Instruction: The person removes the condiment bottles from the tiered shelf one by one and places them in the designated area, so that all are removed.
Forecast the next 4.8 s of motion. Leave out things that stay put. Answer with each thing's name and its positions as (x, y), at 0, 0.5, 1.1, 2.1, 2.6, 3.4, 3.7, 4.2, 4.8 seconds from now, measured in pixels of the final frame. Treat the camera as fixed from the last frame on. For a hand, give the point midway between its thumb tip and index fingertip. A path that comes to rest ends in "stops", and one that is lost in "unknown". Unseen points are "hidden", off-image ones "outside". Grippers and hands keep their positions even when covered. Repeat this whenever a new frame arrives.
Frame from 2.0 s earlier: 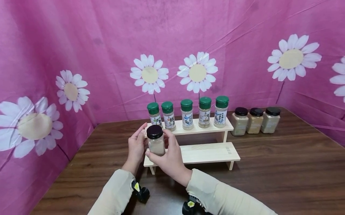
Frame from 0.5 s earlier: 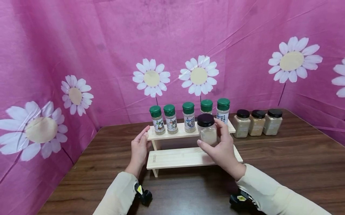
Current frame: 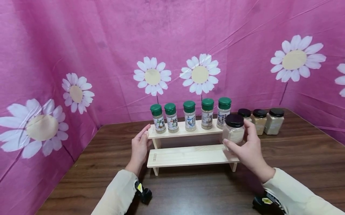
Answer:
square glass spice jar with black lid: (233, 130) (253, 126) (251, 131) (249, 135) stops
right hand: (237, 130) (257, 126) (257, 130) (255, 134) (256, 122) (239, 114) (233, 115) (229, 114) (229, 115)

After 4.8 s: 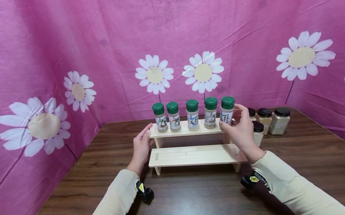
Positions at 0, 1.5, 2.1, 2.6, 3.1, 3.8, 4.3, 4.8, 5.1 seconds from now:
green-capped shaker with blue and white label: (227, 112) (249, 112) (270, 115) (281, 118) (277, 123) (274, 129) (273, 133) stops
right hand: (233, 114) (255, 113) (277, 115) (287, 117) (283, 123) (279, 130) (279, 135) (276, 137) (275, 138)

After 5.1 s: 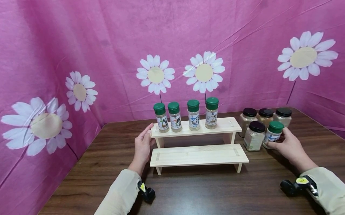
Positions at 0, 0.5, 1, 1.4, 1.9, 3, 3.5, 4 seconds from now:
right hand: (276, 139) (279, 130) (286, 112) (272, 106) (235, 110) (217, 113) (217, 114) (220, 112)

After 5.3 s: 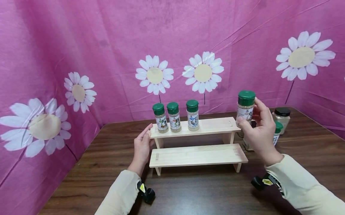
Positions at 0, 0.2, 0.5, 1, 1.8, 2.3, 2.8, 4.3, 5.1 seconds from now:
green-capped shaker with white picture label: (245, 109) (250, 110) (259, 111) (281, 111) (293, 118) (299, 120) (294, 127) (288, 133) (288, 133)
right hand: (252, 108) (257, 109) (268, 109) (290, 110) (303, 117) (309, 120) (302, 126) (306, 124) (271, 106)

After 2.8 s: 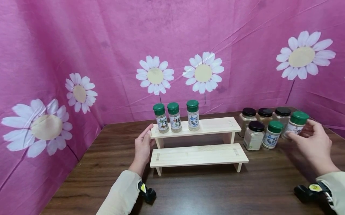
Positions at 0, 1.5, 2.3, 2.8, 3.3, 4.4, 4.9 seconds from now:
green-capped shaker with white picture label: (294, 126) (289, 132) stops
right hand: (302, 126) (306, 124) (271, 105) (223, 109) (204, 114) (199, 115) (202, 115)

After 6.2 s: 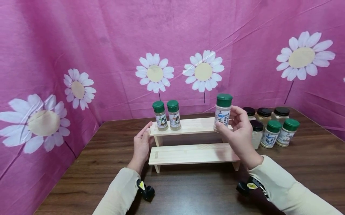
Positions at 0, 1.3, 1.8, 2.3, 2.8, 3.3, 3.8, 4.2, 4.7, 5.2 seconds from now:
green-capped shaker with light blue label: (223, 112) (255, 131) (263, 138) (265, 144) (264, 147) stops
right hand: (227, 115) (260, 135) (266, 143) (267, 149) (269, 153) (268, 154) (273, 135) (266, 122) (238, 120) (218, 122)

